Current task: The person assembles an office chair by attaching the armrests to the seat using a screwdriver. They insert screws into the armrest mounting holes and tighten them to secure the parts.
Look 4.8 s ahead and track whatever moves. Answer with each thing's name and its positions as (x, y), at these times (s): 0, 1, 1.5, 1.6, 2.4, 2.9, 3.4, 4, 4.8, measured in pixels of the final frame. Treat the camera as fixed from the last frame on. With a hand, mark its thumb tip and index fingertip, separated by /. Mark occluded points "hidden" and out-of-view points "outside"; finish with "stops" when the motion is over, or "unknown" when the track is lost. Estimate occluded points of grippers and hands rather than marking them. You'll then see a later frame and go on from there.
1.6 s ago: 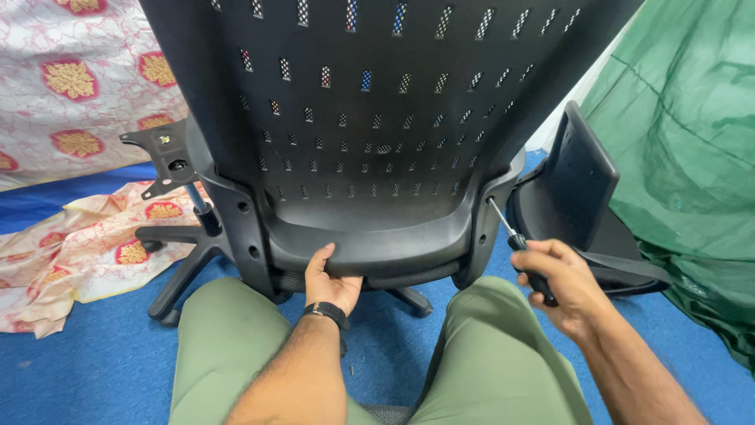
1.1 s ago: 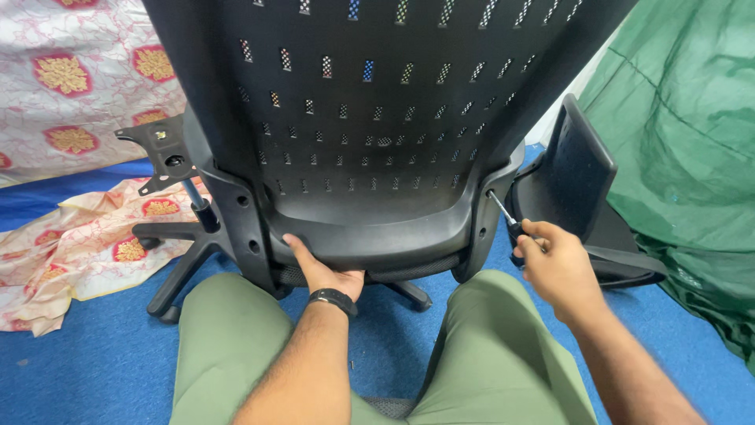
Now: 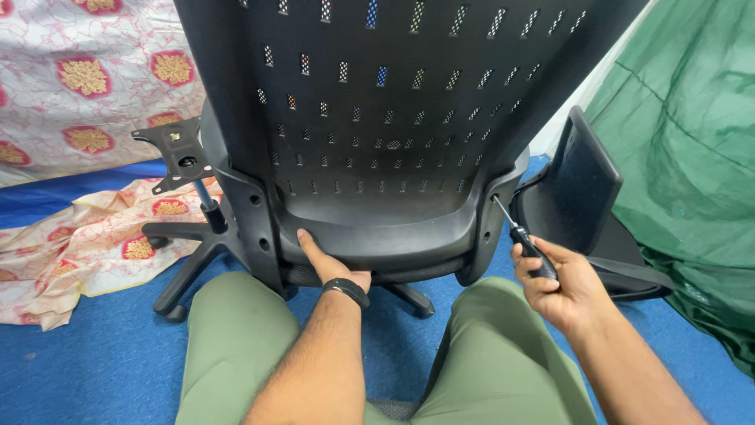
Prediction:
right hand: (535, 242)/(521, 238) (519, 257)/(529, 239) (528, 246)/(520, 243) (518, 258)/(520, 240) (525, 249)/(523, 243) (532, 240)/(518, 245) (517, 259)/(525, 241) stops

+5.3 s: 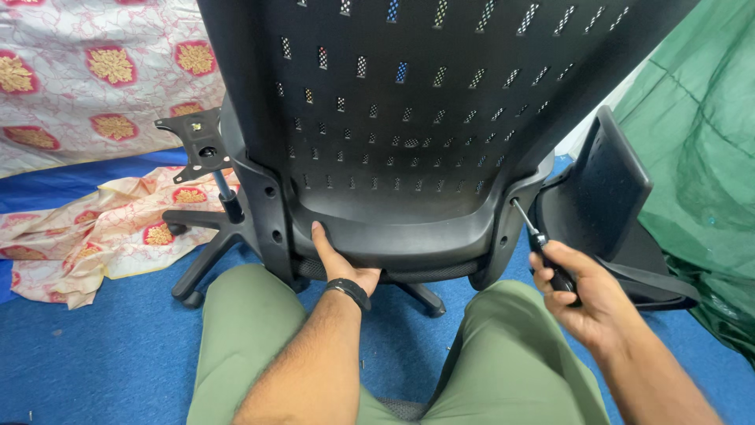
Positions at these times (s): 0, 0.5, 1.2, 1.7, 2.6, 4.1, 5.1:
right hand: (550, 253)/(545, 248) (544, 253)/(545, 241) (545, 271)/(552, 242) (553, 250)/(544, 242) (553, 274)/(563, 242) (538, 267)/(548, 240) (540, 263)/(550, 247)

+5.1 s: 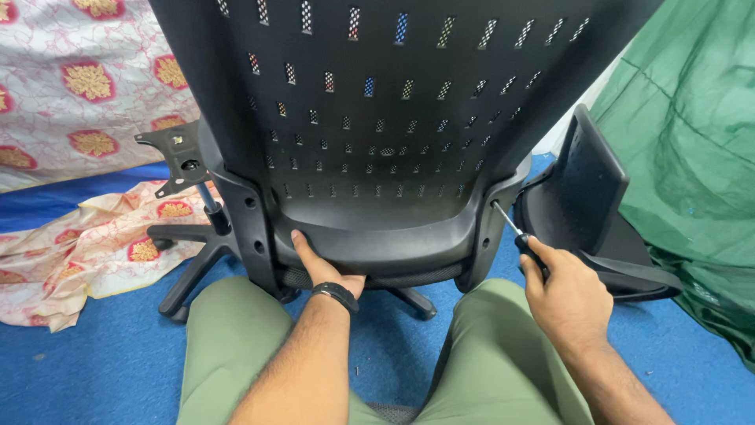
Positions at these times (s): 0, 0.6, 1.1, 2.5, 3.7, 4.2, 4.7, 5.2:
right hand: (524, 262)/(533, 245) (549, 243)/(534, 251) (529, 257)/(531, 239) (534, 256)/(529, 242) (525, 250)/(528, 237) (531, 248)/(526, 248) (527, 245)/(532, 232) (519, 263)/(522, 246)

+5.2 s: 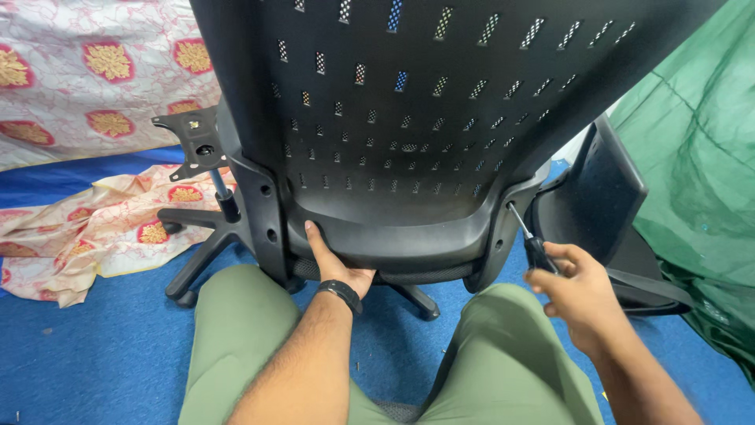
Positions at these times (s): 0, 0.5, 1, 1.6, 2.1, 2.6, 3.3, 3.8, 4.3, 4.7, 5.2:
black office chair with perforated backrest: (390, 148) (394, 147) (391, 145) (390, 147) (392, 147) (392, 146) (396, 145) (393, 147) (394, 144) (401, 139) (404, 140)
left hand: (305, 222)/(346, 224) (306, 223)/(348, 221) (307, 222)/(346, 225) (305, 224)/(346, 223) (308, 223)/(349, 220) (306, 222)/(346, 219) (308, 224)/(349, 221) (309, 222)/(348, 223) (309, 221)/(349, 221) (323, 220)/(354, 218) (363, 215)/(367, 242)
right hand: (535, 269)/(539, 252) (547, 255)/(549, 249) (543, 263)/(553, 241) (536, 246)/(531, 251) (540, 262)/(547, 251) (561, 249)/(546, 248) (552, 247)/(547, 241) (542, 261)/(549, 244) (553, 241)/(549, 241) (550, 242)/(541, 248) (543, 241)/(534, 243)

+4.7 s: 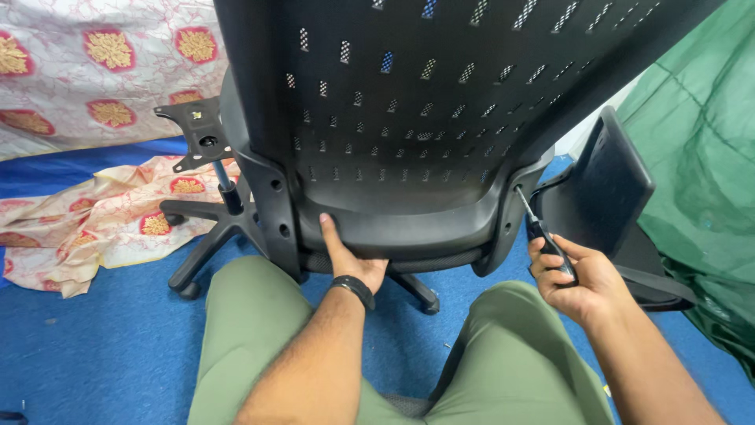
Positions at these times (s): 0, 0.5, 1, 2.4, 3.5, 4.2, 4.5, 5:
black-handled screwdriver: (541, 233) (536, 235) (525, 217) (436, 386) (459, 354) (514, 268) (538, 232) (540, 208)
black office chair with perforated backrest: (405, 135) (407, 136) (391, 134) (355, 192) (337, 172) (396, 140) (397, 124) (410, 125)
small silver screw: hidden hidden hidden hidden hidden (487, 257) (503, 218) (511, 201)
left hand: (327, 216)/(358, 214) (368, 212)/(370, 238) (346, 184)/(346, 216) (402, 203)/(397, 197) (385, 216)/(387, 193) (356, 225)/(360, 221) (361, 213)/(369, 216) (375, 226)/(380, 228)
right hand: (554, 237)/(545, 243) (548, 235)/(539, 237) (535, 213)/(526, 217) (417, 380)/(422, 386) (436, 361)/(437, 358) (489, 258)/(491, 257) (509, 223)/(510, 222) (510, 205)/(512, 202)

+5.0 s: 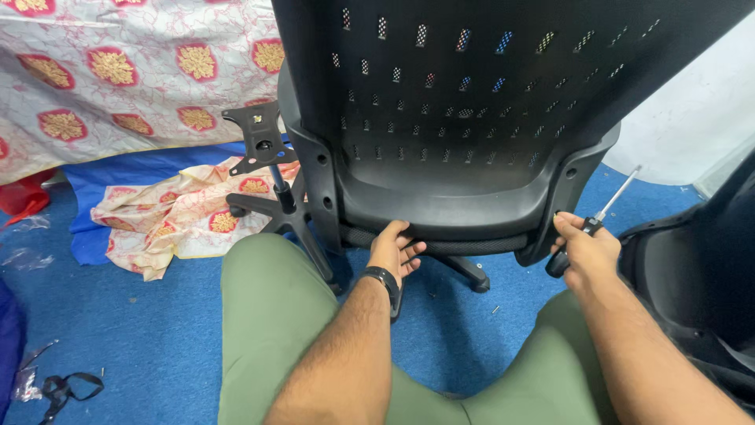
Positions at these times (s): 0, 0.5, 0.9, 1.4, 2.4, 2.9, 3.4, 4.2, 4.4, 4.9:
black-handled screwdriver: (591, 226) (565, 232) (553, 230) (560, 230) (584, 231) (597, 208) (549, 205) (517, 212) (523, 211) (537, 211)
black office chair with perforated backrest: (451, 124) (435, 129) (422, 132) (428, 130) (445, 136) (461, 131) (480, 129) (477, 115) (486, 113) (498, 117)
small silver screw: (557, 214) hidden hidden hidden hidden hidden (517, 183) (484, 199) (493, 196) (507, 193)
left hand: (404, 220)/(411, 225) (376, 201)/(384, 226) (370, 202)/(380, 227) (376, 200)/(385, 227) (400, 208)/(405, 225) (432, 221)/(434, 234) (466, 218)/(467, 233) (475, 229)/(482, 227) (469, 237)/(475, 238) (371, 208)/(383, 217)
right hand: (555, 218)/(558, 215) (536, 237)/(540, 237) (528, 236)/(534, 234) (532, 230)/(537, 230) (553, 219)/(556, 220) (567, 200)/(571, 201) (522, 195)/(525, 194) (495, 201)/(491, 201) (502, 198)/(497, 197) (515, 194)/(512, 193)

